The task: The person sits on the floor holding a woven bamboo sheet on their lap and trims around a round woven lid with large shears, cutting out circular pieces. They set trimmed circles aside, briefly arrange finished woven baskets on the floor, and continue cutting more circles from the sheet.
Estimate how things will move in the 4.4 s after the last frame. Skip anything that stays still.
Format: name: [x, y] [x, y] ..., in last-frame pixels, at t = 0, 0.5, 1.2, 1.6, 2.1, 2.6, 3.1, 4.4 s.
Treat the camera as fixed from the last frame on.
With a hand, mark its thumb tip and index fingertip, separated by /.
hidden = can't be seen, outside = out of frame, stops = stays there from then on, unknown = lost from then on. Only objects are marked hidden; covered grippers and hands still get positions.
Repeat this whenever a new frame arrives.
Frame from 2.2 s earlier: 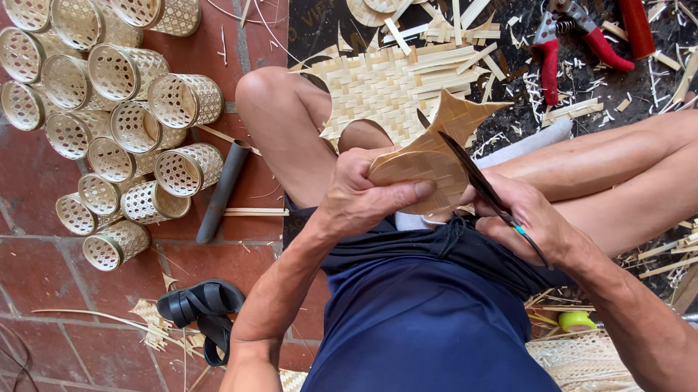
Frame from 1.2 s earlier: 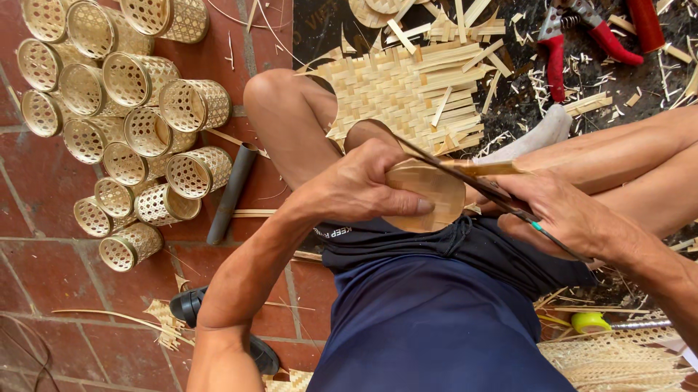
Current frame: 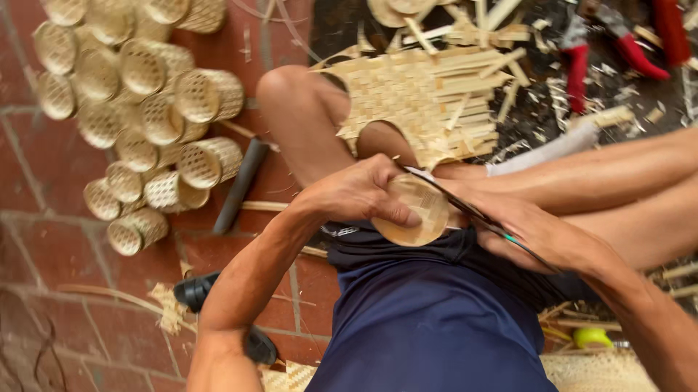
large dark metal shears: [464, 207] [537, 106] [470, 162] [474, 169] [487, 184] [495, 189] [498, 174] [627, 78]
round woven bamboo lid: [412, 209] [419, 181] [411, 147] [425, 155] [428, 172] [431, 181] [430, 167] [515, 105]
woven bamboo disc: [414, 206] [430, 177] [406, 142] [423, 152] [424, 169] [427, 178] [427, 167] outside
left hand: [416, 220]/[417, 200] [411, 191]/[432, 170] [421, 152]/[420, 133] [437, 162]/[439, 142] [439, 182]/[446, 163] [441, 191]/[449, 170] [435, 174]/[441, 151] [370, 62]/[340, 72]
right hand: [487, 241]/[464, 214] [448, 185]/[452, 176] [449, 197]/[449, 173] [451, 209]/[455, 197] [474, 223]/[471, 200] [495, 222]/[480, 196] [503, 199]/[498, 185] [542, 116]/[541, 106]

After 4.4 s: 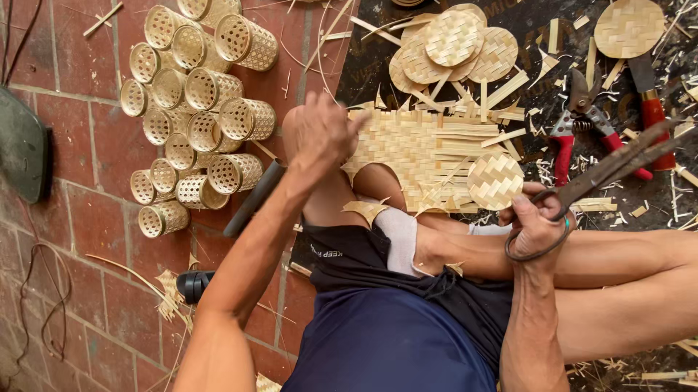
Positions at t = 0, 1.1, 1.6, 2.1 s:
large dark metal shears: [594, 177] [555, 149] hidden hidden
round woven bamboo lid: [495, 181] [486, 152] [481, 153] [473, 144]
small woven bamboo basket: [161, 219] [114, 213] [87, 168] [87, 168]
small woven bamboo basket: [148, 186] [148, 186] [119, 156] [82, 150]
left hand: [372, 123]/[346, 127] [142, 187]/[126, 188] [141, 163]/[134, 162] [110, 108]/[96, 108]
right hand: [517, 196]/[519, 187] [483, 155]/[492, 148] [423, 192]/[425, 184] [420, 180]/[422, 173]

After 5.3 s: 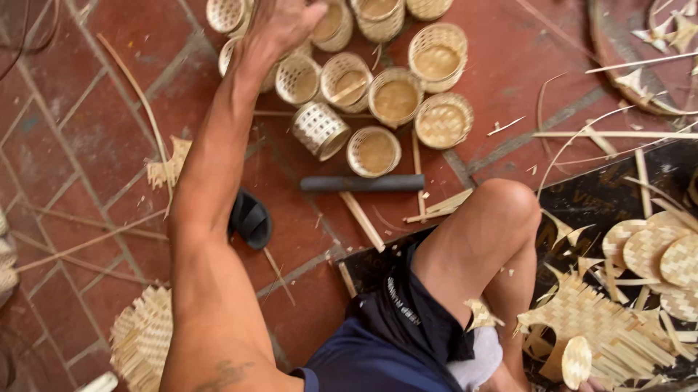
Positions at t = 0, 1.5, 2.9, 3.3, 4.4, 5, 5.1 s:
round woven bamboo lid: [577, 362] [581, 359] [578, 363] [579, 370] [578, 377] outside outside
small woven bamboo basket: [298, 79] [289, 86] [244, 110] stops
small woven bamboo basket: [321, 130] [302, 133] [252, 151] stops
small woven bamboo basket: [395, 96] [395, 96] [395, 96] [378, 117] [358, 142] stops
small woven bamboo basket: [444, 120] [444, 120] [444, 120] [444, 120] [421, 68] [397, 85] [397, 85]
wider woven bamboo basket: [438, 54] [438, 54] [438, 54] [400, 61] hidden hidden hidden
left hand: [299, 23]/[289, 34] [280, 97]/[287, 99] [364, 94]/[376, 66] [388, 71]/[373, 85] [412, 31]/[405, 45] [470, 195]/[461, 179] [503, 250]/[493, 219]
right hand: [495, 321]/[495, 307] [585, 352]/[575, 335] [594, 376]/[590, 366] [596, 386]/[596, 375] outside/[598, 390] outside outside

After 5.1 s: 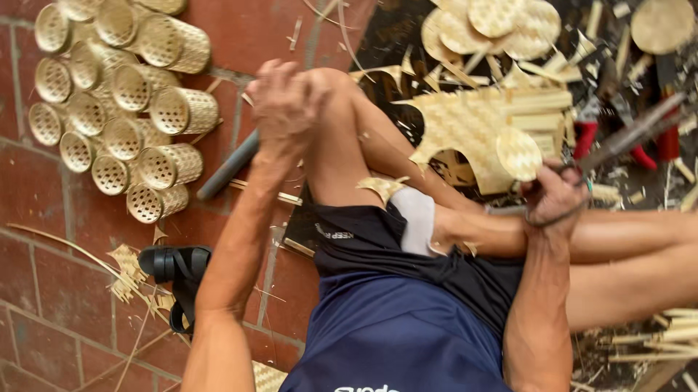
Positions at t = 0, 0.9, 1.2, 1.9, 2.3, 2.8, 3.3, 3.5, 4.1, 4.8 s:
large dark metal shears: [611, 147] [577, 147] [398, 130] [400, 158] [362, 167] [363, 169] [362, 175] [362, 178] [488, 206] [426, 200]
round woven bamboo lid: [519, 154] [465, 188] [362, 189] [355, 200] [353, 200] [353, 203] [351, 205] [350, 203] [320, 179] [380, 171]
fringed woven bamboo sheet: [485, 128] [430, 169] [387, 174] [382, 178] [392, 173] [390, 169] [388, 171] [388, 166] [368, 146] [469, 117]
left hand: [330, 86]/[300, 69] [365, 181]/[377, 181] [278, 227]/[345, 195] [312, 196]/[348, 185] [325, 202]/[353, 190] [327, 203]/[355, 194] [332, 207]/[352, 195] [348, 207]/[355, 197] [319, 184]/[319, 168] [375, 177]/[373, 153]
right hand: [538, 165]/[542, 163] [499, 190]/[501, 174] [387, 183]/[387, 172] [381, 193]/[383, 185] [373, 194]/[386, 184] [366, 199]/[385, 187] [363, 201]/[383, 189] [362, 201]/[381, 188] [420, 209]/[423, 198] [418, 257]/[407, 196]

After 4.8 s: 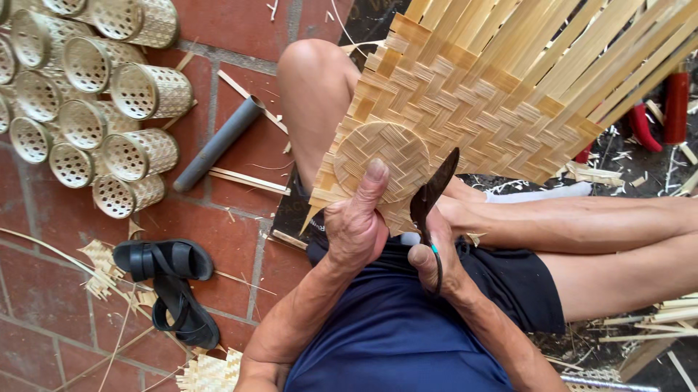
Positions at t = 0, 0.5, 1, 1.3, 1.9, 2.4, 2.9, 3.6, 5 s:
large dark metal shears: [431, 194] [437, 200] [429, 207] [427, 208] [424, 212] [431, 214] [430, 228] [440, 231] [476, 221]
round woven bamboo lid: [382, 162] [393, 171] [382, 186] [379, 187] [377, 195] [384, 199] [384, 217] [398, 234] [403, 240]
fringed woven bamboo sheet: [480, 103] [489, 128] [471, 161] [468, 168] [468, 183] [475, 183] [480, 215] [471, 221] [502, 190]
left hand: [377, 170]/[372, 142] [387, 179]/[390, 156] [379, 190]/[387, 172] [376, 193]/[383, 180] [377, 198]/[382, 180] [387, 206]/[392, 185] [387, 222]/[396, 198] [398, 238]/[409, 217] [403, 248]/[423, 225]
right hand: [426, 258]/[408, 188] [433, 248]/[402, 226] [423, 253]/[402, 250] [424, 255]/[388, 235] [425, 261]/[390, 245] [451, 263]/[392, 245] [454, 282]/[415, 266] [454, 278]/[439, 260] [489, 263]/[472, 210]

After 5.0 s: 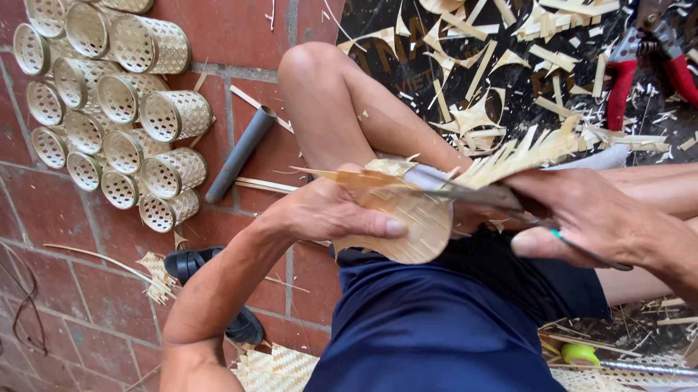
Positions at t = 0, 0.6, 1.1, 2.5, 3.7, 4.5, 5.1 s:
large dark metal shears: [491, 198] [610, 136] [628, 194] [484, 183] [491, 193] [495, 207] [510, 207]
round woven bamboo lid: [406, 224] [444, 211] [460, 166] [440, 155] [436, 178] [439, 196] [449, 208]
fringed woven bamboo sheet: [513, 161] [567, 69] stops
jagged woven bamboo piece: hidden [424, 183] [451, 135] [431, 128] [426, 139] [450, 157] [479, 169]
left hand: [405, 233]/[428, 207] [395, 164]/[433, 187] [473, 194]/[475, 163] [451, 160]/[443, 138] [454, 193]/[462, 170] [449, 212]/[466, 196] [452, 230]/[472, 208]
right hand: [508, 242]/[488, 187] [486, 211]/[496, 186] [494, 186]/[520, 177] [453, 226]/[454, 193] [476, 239]/[476, 223] [503, 249]/[481, 212] [521, 246]/[493, 194]

